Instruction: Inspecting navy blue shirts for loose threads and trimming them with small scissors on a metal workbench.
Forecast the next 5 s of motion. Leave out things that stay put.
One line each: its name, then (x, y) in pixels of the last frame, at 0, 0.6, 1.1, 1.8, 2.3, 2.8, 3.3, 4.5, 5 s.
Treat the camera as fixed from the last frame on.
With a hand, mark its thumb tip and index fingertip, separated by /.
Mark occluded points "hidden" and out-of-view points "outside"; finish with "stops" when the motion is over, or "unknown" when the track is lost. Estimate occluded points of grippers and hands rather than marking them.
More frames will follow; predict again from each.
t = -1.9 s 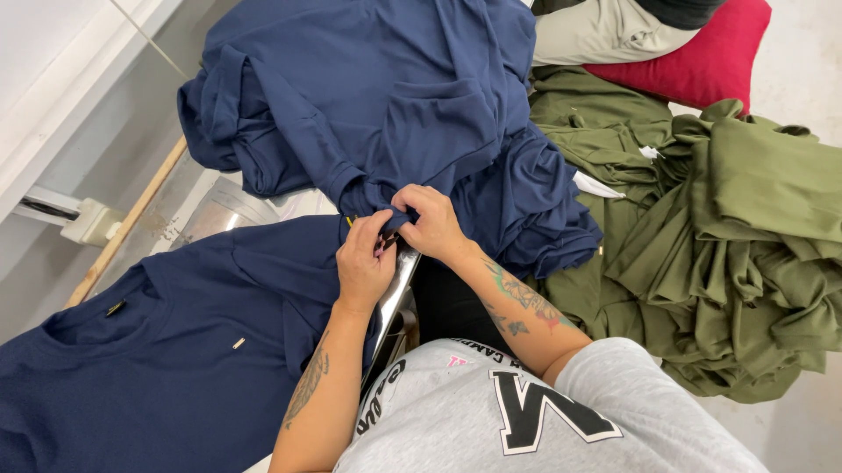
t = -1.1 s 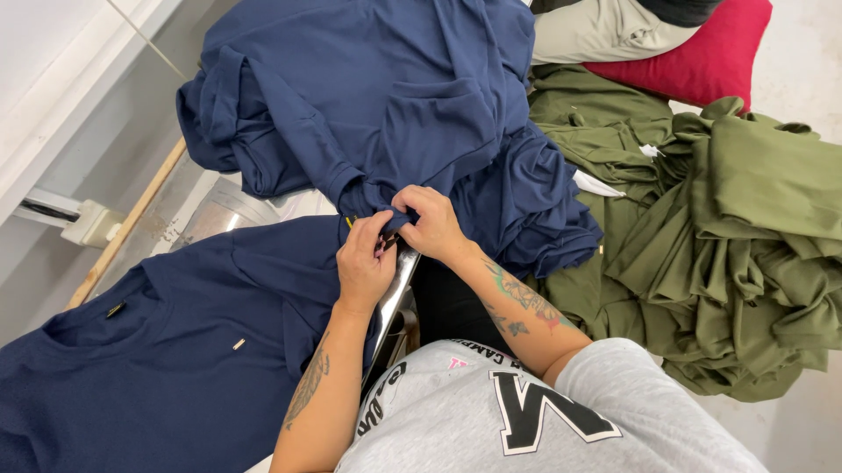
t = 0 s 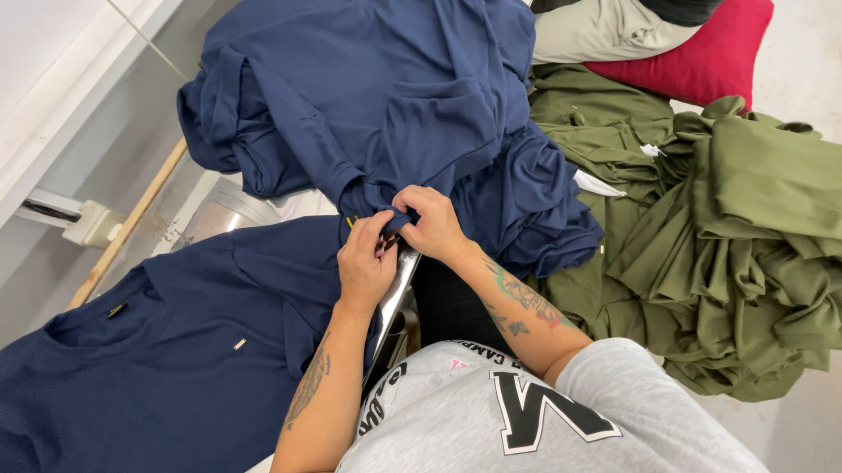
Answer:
navy blue shirt: (384, 114) (379, 114) (367, 130) (368, 136) (370, 140) (371, 141) (375, 140) (384, 112) (384, 111)
small thread scissors: (385, 243) (374, 244) (355, 243) (357, 246) (335, 220) (330, 217) (334, 214) stops
left hand: (390, 231)/(393, 214) (379, 226)/(381, 212) (358, 224)/(360, 218) (364, 227)/(366, 218) (356, 214)/(370, 227) (348, 212)/(355, 238) (352, 210)/(358, 232) (374, 212)/(373, 210) (372, 211)/(372, 208)
right hand: (390, 213)/(405, 218) (388, 197)/(394, 194) (388, 200)/(388, 201) (387, 203)/(386, 201) (385, 205)/(375, 221) (385, 205)/(379, 213) (392, 206)/(390, 212) (379, 214)/(380, 214) (382, 216)/(380, 216)

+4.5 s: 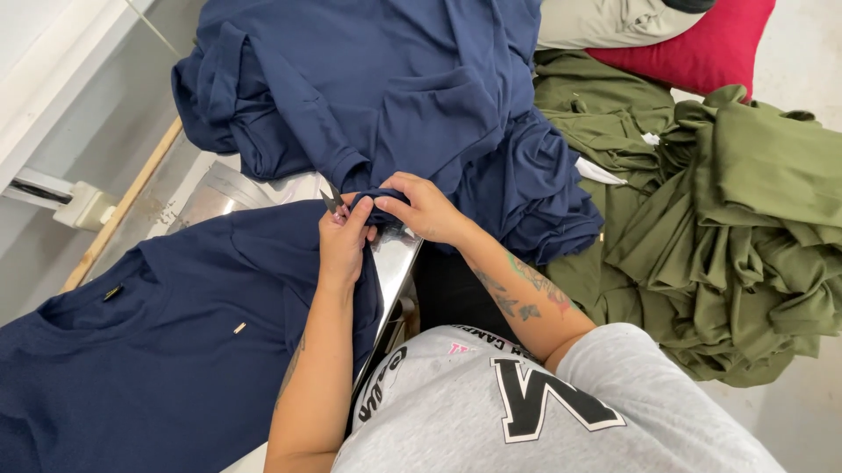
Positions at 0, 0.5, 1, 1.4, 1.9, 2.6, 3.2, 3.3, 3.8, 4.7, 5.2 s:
navy blue shirt: (382, 95) (382, 94) (378, 95) (375, 117) (374, 121) (374, 100) (379, 95) stops
left hand: (371, 198)/(370, 196) (369, 197)/(369, 194) (369, 200)/(365, 194) (358, 197)/(355, 191) stops

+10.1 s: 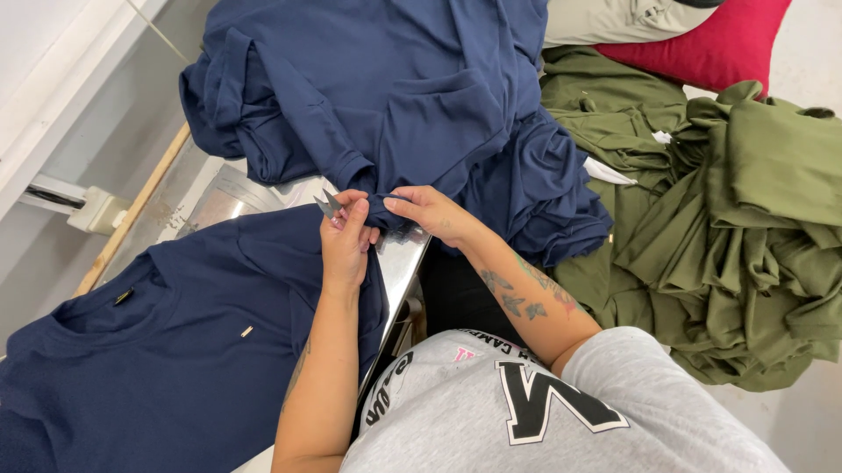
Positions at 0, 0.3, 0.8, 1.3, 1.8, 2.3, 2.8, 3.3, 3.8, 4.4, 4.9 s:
navy blue shirt: (385, 96) (386, 97) (379, 119) (380, 126) (379, 130) (382, 133) (391, 133) (394, 132) (392, 136) stops
small thread scissors: (330, 206) (331, 207) (325, 205) (328, 206) (327, 207) (363, 233) (364, 229) (367, 224) (380, 211) stops
left hand: (364, 201)/(362, 196) (364, 201)/(363, 196) (359, 198)/(359, 193) (359, 198)/(361, 194) (360, 200)/(360, 196) (384, 210)/(381, 206) (380, 213)/(376, 209) (381, 216)/(379, 216) (388, 218)/(379, 203) stops
right hand: (393, 203)/(388, 211) (394, 202)/(390, 210) (382, 199)/(380, 203) (396, 194)/(398, 204) (392, 198)/(395, 209) (389, 191)/(388, 196) (391, 198)/(388, 200) (394, 197)/(392, 199) (389, 191)/(384, 195) (391, 194)/(381, 199) (393, 196)/(384, 203)

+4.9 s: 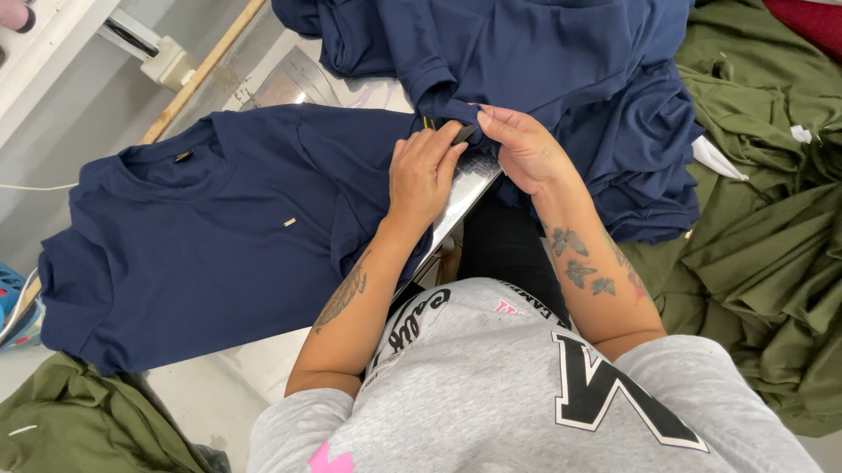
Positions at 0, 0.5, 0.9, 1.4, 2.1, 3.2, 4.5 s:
small thread scissors: (462, 134) (444, 121) (433, 120) (435, 122) (436, 145) (431, 143) (458, 133)
left hand: (465, 144)/(462, 126) (456, 131)/(450, 106) (460, 120)/(463, 103) (459, 118)/(460, 107) (455, 135)/(454, 129) (451, 132)/(452, 128) (463, 143)/(456, 123)
right hand: (476, 117)/(463, 123) (487, 112)/(479, 119) (489, 112)/(485, 119) (479, 117)/(476, 123) (469, 124)/(472, 128) (464, 119)/(470, 122) (476, 109)/(471, 114)

